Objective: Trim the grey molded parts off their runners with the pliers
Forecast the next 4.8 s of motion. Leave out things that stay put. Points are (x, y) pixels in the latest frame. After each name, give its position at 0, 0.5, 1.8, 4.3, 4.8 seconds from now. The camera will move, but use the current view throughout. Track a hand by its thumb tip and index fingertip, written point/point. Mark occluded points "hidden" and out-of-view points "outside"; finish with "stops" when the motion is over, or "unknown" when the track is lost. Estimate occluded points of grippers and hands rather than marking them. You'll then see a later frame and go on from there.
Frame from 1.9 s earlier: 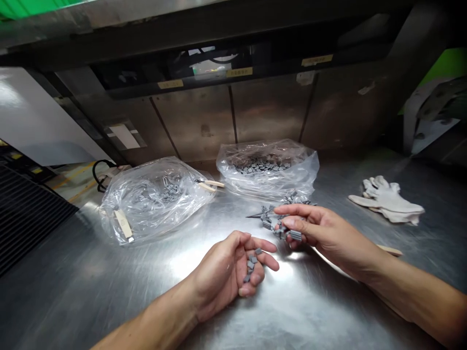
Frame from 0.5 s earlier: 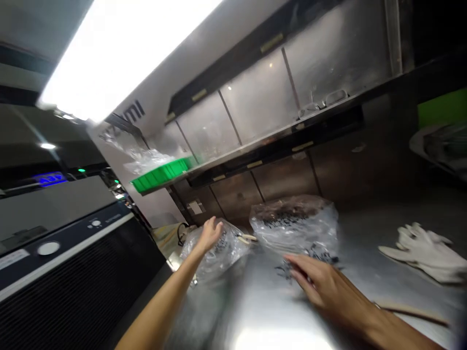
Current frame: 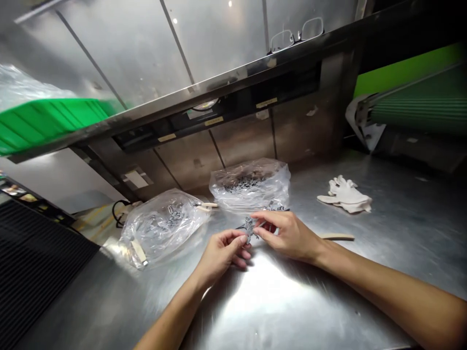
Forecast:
cream-handled cutting pliers: (336, 237) (336, 237) (266, 236) hidden hidden
left hand: (251, 236)/(250, 239) (244, 236)/(245, 237) (243, 234)/(244, 231) outside outside
right hand: (258, 228)/(248, 218) (271, 215)/(273, 205) (266, 241)/(262, 239) unknown

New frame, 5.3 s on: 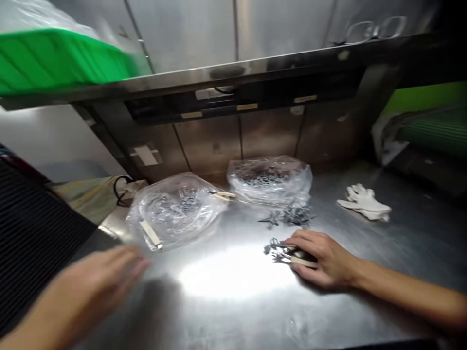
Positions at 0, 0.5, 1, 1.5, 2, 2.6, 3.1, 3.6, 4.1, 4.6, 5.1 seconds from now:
cream-handled cutting pliers: (298, 259) (305, 251) (310, 238) (311, 240) (312, 239) (311, 239) (310, 238) (310, 239) (313, 235) (308, 248) (315, 237)
grey plastic runner with parts: (276, 249) (279, 242) (280, 236) (287, 227) (291, 228) stops
right hand: (300, 266)/(287, 250) (303, 257)/(290, 244) (304, 244)/(295, 239) (307, 246)/(297, 233) (309, 242)/(299, 234) (310, 242)/(304, 239) (309, 243)/(301, 237) (310, 243)/(307, 245) (312, 241)/(302, 234) (308, 256)/(295, 244) (323, 246)/(301, 241)

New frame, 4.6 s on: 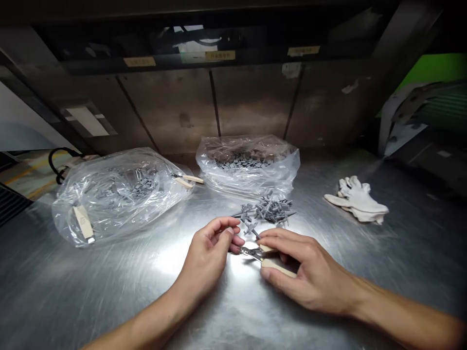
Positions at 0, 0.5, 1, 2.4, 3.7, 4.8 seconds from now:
cream-handled cutting pliers: (270, 260) (278, 250) (279, 251) (278, 247) (274, 282) (262, 248)
grey plastic runner with parts: (252, 231) (253, 232) (249, 234) (251, 235) (253, 249) (253, 249)
grey plastic runner with parts: (246, 213) (246, 213) (246, 213) (246, 213) (246, 213) (228, 224)
left hand: (239, 226)/(240, 224) (253, 231)/(256, 241) (248, 229)/(245, 227) (248, 233)/(245, 229) (231, 221)/(232, 218) (229, 233)/(226, 228)
right hand: (268, 271)/(255, 252) (285, 267)/(259, 252) (277, 265)/(266, 244) (276, 253)/(288, 263) (279, 292)/(266, 277) (256, 262)/(260, 268)

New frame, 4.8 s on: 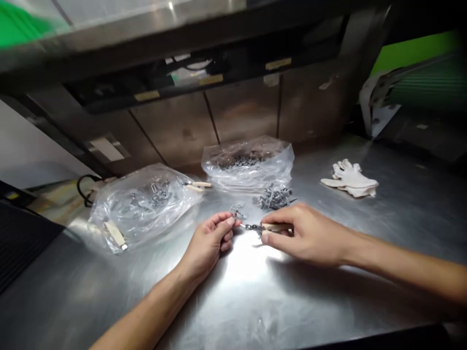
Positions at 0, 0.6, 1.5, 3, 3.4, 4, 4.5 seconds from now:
cream-handled cutting pliers: (269, 228) (266, 229) (266, 231) (272, 213) (273, 209) (280, 202) (280, 201)
grey plastic runner with parts: (238, 216) (244, 220) (245, 220) (239, 217) (239, 219) (231, 206) (249, 209)
left hand: (239, 221)/(236, 220) (240, 224)/(240, 220) (241, 226)/(240, 223) (239, 221)/(234, 231) (247, 227)/(240, 238) (229, 205)/(223, 199) (250, 205)/(248, 209)
right hand: (265, 239)/(270, 245) (261, 234)/(263, 239) (263, 239)/(264, 242) (264, 219)/(261, 221) (268, 215)/(265, 219) (274, 209)/(273, 213) (269, 215)/(273, 203)

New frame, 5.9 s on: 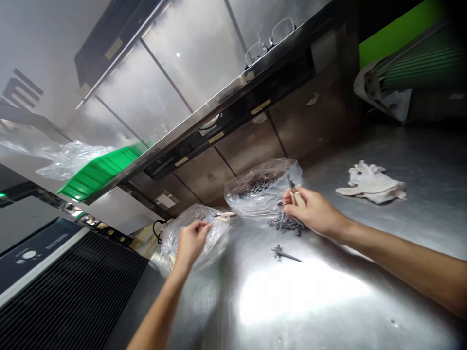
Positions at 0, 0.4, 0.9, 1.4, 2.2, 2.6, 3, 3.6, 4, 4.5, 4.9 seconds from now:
cream-handled cutting pliers: (287, 221) (286, 222) (284, 224) (287, 232) (289, 242) (291, 241) (293, 242) (294, 243) (292, 240) (291, 222) (296, 203)
grey plastic runner with parts: hidden hidden (272, 232) (261, 227) (260, 229) (261, 230) (265, 231) (267, 231) (269, 233) (275, 214) (289, 207)
left hand: (212, 225)/(211, 229) (249, 224)/(250, 230) (271, 235)/(275, 243) (260, 233)/(261, 225) (260, 233)/(258, 228) (262, 234)/(260, 228) (265, 235)/(262, 229) (268, 236)/(264, 231) (266, 234)/(263, 230) (258, 232)/(260, 233) (255, 235)/(256, 231)

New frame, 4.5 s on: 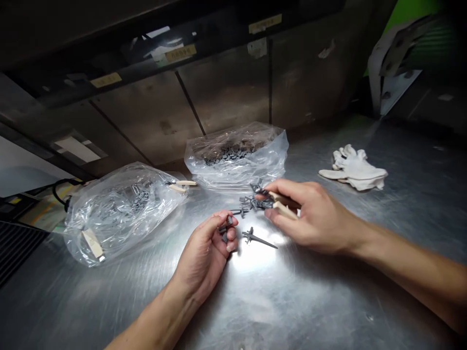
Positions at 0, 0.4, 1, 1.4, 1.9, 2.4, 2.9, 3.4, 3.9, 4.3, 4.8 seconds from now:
cream-handled cutting pliers: (279, 204) (285, 180) (294, 172) (273, 229) (276, 227) (280, 224) (278, 226) (276, 226) (274, 230) (270, 245) (275, 229)
grey plastic runner with parts: (258, 192) (275, 185) hidden hidden hidden hidden hidden hidden hidden hidden hidden
grey plastic runner with parts: hidden hidden hidden (254, 211) (245, 214) (250, 221) (253, 222) (254, 225) (255, 231) (253, 250) (245, 214)
left hand: (229, 214)/(231, 215) (222, 216)/(225, 211) (245, 223)/(249, 222) (249, 224)/(256, 234) (239, 218)/(243, 220) (242, 220)/(243, 214) (245, 222)/(245, 216) (244, 221)/(245, 215) (236, 211)/(237, 224) (256, 230)/(260, 232) (237, 211)/(237, 211)
right hand: (272, 212)/(263, 205) (280, 191)/(272, 185) (276, 177)/(276, 170) (256, 229)/(252, 223) (269, 237)/(249, 226) (276, 233)/(270, 236) (273, 232)/(269, 234) (274, 232)/(280, 240) (276, 230)/(281, 232) (275, 235)/(268, 236) (271, 243)/(272, 247)

